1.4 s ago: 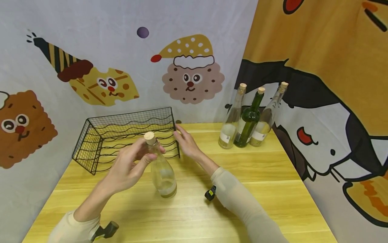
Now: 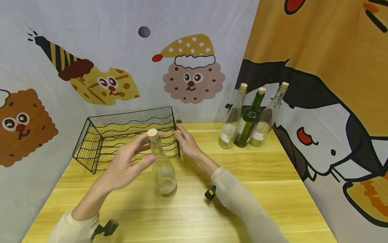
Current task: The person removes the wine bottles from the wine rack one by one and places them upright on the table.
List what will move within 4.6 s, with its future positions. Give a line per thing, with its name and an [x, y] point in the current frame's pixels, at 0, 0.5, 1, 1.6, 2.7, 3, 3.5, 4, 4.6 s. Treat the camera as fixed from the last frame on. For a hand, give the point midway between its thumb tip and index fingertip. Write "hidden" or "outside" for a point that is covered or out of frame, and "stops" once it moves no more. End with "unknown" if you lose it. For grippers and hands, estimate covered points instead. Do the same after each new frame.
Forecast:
left hand: [157, 145] [135, 136] [106, 127] [73, 129] [73, 142] stops
right hand: [176, 126] [176, 126] [176, 126] [176, 126] [176, 126] [176, 126] [176, 127] [176, 125] [166, 128]

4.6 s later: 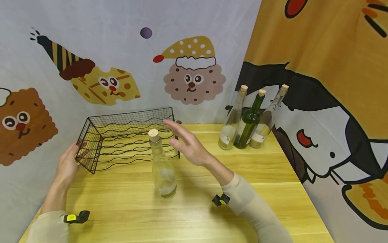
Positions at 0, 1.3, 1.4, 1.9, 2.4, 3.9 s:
clear glass wine bottle with cork: [163, 169] [163, 169] [163, 169] [167, 171] [183, 162] [214, 128]
right hand: [167, 130] [150, 148] [150, 148] [152, 150] [173, 138] [217, 96]

